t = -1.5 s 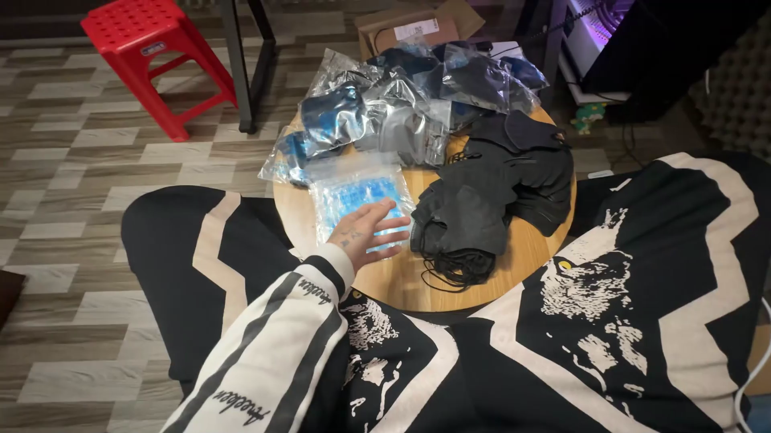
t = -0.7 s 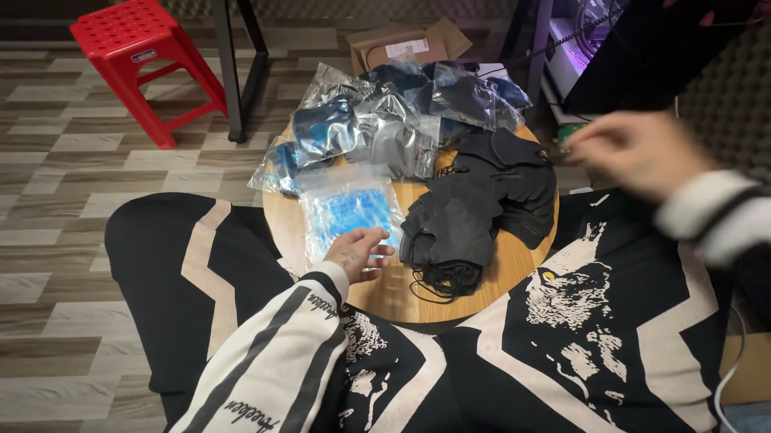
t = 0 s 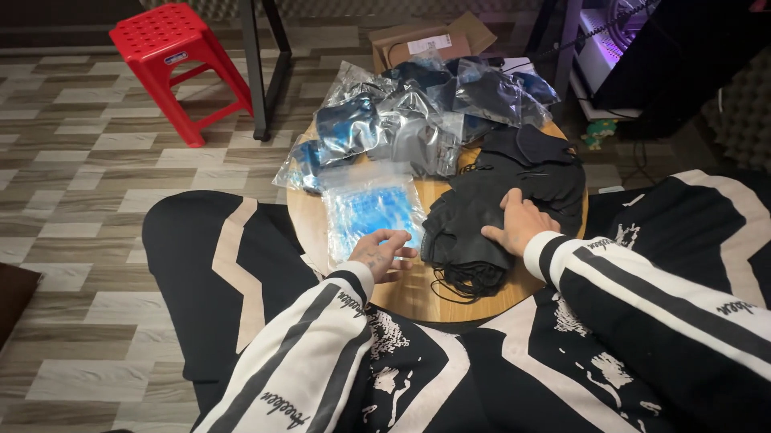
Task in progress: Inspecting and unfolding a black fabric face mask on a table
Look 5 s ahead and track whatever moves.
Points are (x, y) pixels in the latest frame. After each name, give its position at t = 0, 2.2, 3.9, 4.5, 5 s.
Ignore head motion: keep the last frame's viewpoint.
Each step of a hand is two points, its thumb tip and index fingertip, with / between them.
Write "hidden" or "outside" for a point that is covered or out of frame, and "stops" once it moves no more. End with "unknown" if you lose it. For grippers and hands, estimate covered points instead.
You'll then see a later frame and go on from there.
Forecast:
black fabric face mask: (467, 223) (394, 234) (386, 234) (387, 229) (392, 225)
left hand: (407, 235)/(409, 239) (393, 229)/(380, 237) (390, 229)/(375, 235) (395, 223)/(381, 232) (394, 219)/(382, 229)

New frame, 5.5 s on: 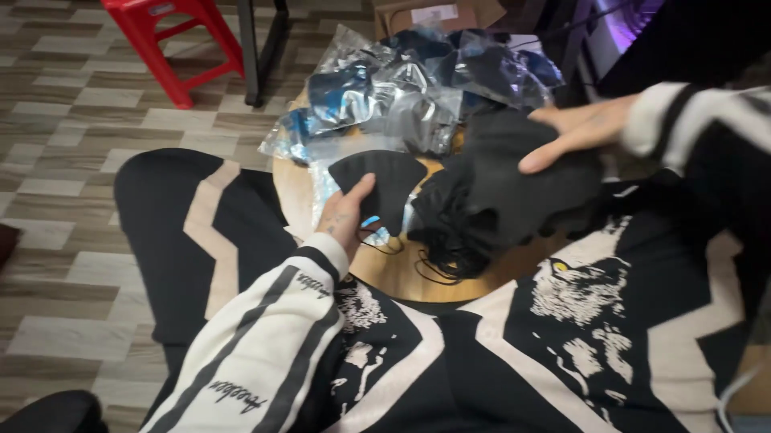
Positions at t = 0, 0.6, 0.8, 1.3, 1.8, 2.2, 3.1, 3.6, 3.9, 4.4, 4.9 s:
black fabric face mask: (383, 179) (402, 193) (403, 196) (402, 201) (400, 197) hidden hidden hidden hidden hidden hidden
stack of black fabric masks: (520, 172) (479, 161) (467, 161) (457, 170) stops
black fabric face mask: hidden hidden hidden (479, 155) (506, 136) (422, 207) (420, 207) (416, 207) (402, 210) stops
left hand: (374, 177)/(370, 185) (399, 183)/(391, 196) (401, 186)/(393, 198) (395, 191)/(385, 203) (395, 189)/(386, 197) (396, 181)/(393, 187) (391, 166)/(403, 187) (376, 160)/(406, 158) (397, 189)/(389, 201) (389, 191)/(382, 205) (388, 192)/(384, 208)
right hand: (529, 160)/(521, 131) (479, 178)/(491, 113) (479, 181)/(497, 109) (489, 178)/(509, 143) (535, 120)/(535, 109) (452, 186)/(439, 172) (446, 186)/(440, 184) (437, 187)/(432, 187) (460, 183)/(459, 176) (494, 185)/(511, 151) (510, 159)/(523, 138)

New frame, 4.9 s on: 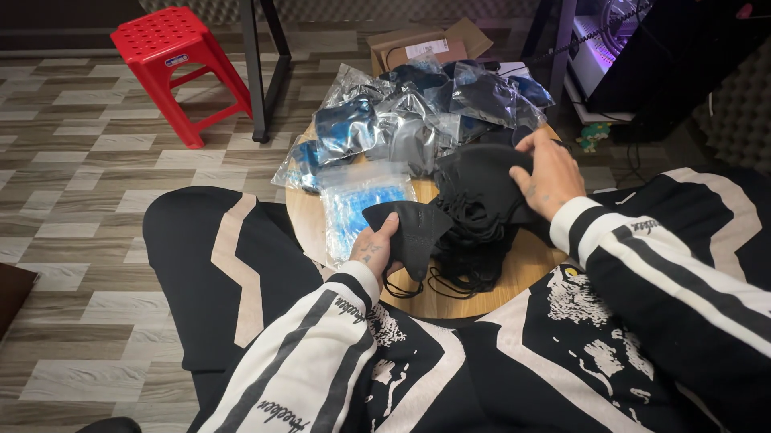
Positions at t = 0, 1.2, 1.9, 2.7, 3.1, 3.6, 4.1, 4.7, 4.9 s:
black fabric face mask: (489, 172) (428, 228) (421, 218) (415, 222) (423, 228) (415, 221) hidden hidden hidden
black fabric face mask: hidden hidden hidden (482, 169) (482, 169) (502, 160) (423, 228) stops
left hand: (400, 210)/(396, 227) (420, 201)/(430, 215) (366, 185)/(387, 176) (391, 203)/(390, 220) (400, 208)/(398, 222) (397, 202)/(393, 219) (400, 194)/(401, 209) (386, 183)/(424, 206) (401, 189)/(409, 213)
right hand: (513, 173)/(523, 153) (446, 206)/(450, 199) (446, 195)/(440, 199) (497, 187)/(503, 167) (498, 193)/(518, 152) (533, 143)/(531, 137) (440, 204)/(431, 197) (443, 204)/(449, 194) (446, 202)/(448, 198)

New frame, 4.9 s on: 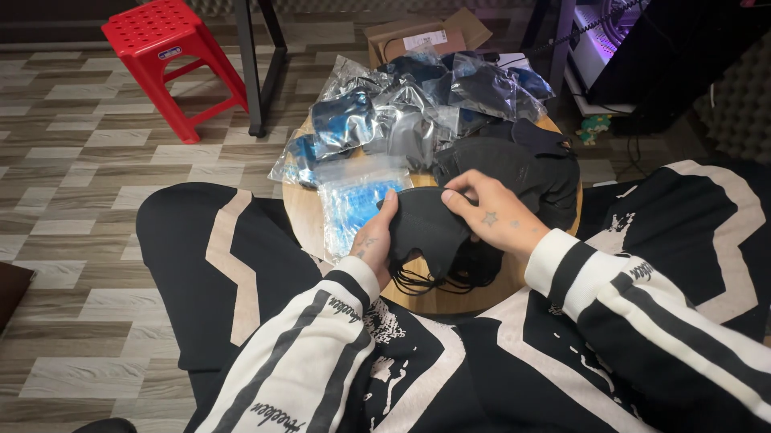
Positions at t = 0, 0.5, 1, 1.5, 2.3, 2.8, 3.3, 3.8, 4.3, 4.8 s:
black fabric face mask: (428, 223) (426, 217) (429, 221) (415, 218) (416, 218) (404, 215) hidden hidden hidden hidden
black fabric face mask: hidden hidden hidden (481, 165) (490, 163) (491, 154) (421, 221) (425, 223) stops
left hand: (399, 185)/(407, 210) (375, 179)/(404, 171) (416, 197)/(417, 212) (395, 200)/(393, 217) (397, 202)/(394, 218) (384, 201)/(383, 218) (407, 198)/(403, 211) (390, 179)/(403, 203) (373, 180)/(399, 174) (387, 180)/(414, 185)
right hand: (445, 199)/(446, 194) (448, 193)/(438, 200) (452, 190)/(453, 189) (504, 192)/(508, 164) (519, 154)/(516, 144) (520, 134)/(512, 123) (441, 197)/(436, 186) (445, 201)/(447, 185) (450, 196)/(443, 200) (444, 194)/(439, 196)

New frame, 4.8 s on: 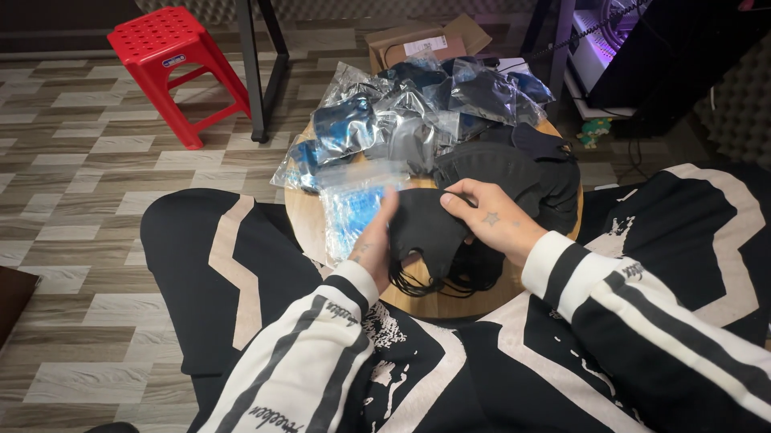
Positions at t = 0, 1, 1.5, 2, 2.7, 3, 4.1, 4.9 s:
black fabric face mask: (428, 223) (425, 224) (422, 226) (405, 222) hidden hidden hidden hidden
black fabric face mask: hidden (480, 169) (485, 170) (496, 164) (426, 227) (429, 231) (429, 224) (421, 222)
left hand: (386, 184)/(413, 189) (409, 206)/(409, 218) (406, 206)/(405, 220) (385, 209)/(384, 223) (420, 204)/(423, 218) (399, 190)/(412, 216) (411, 202)/(415, 215) (400, 207)/(402, 220)
right hand: (443, 198)/(438, 199) (498, 190)/(512, 159) (509, 175)/(520, 153) (520, 146)/(520, 137) (450, 209)/(455, 201) (451, 211)/(456, 199) (448, 197)/(444, 201) (501, 182)/(511, 154)

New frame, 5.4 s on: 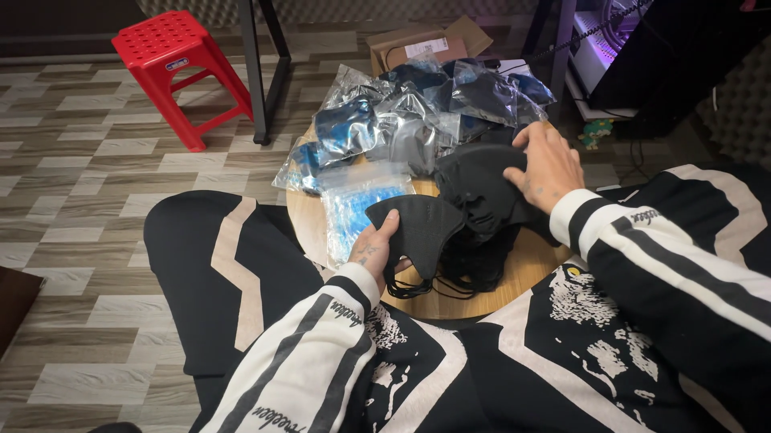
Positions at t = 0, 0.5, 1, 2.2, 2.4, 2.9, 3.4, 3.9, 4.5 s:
black fabric face mask: (484, 172) (500, 148) (441, 225) (428, 224) (429, 221) (434, 229) (435, 230) (422, 224) (422, 222)
left hand: (400, 207)/(401, 220) (391, 209)/(394, 221) (392, 199)/(395, 211) (388, 183)/(404, 194) (375, 187)/(400, 178) (382, 187)/(414, 188) (423, 206)/(422, 219) (402, 208)/(399, 222) (404, 208)/(401, 220)
right hand: (507, 174)/(521, 144) (533, 127)/(530, 121) (457, 191)/(445, 188) (454, 203)/(448, 207) (452, 198)/(443, 206) (444, 198)/(437, 215) (451, 194)/(452, 202) (493, 192)/(500, 165) (495, 196)/(511, 151)

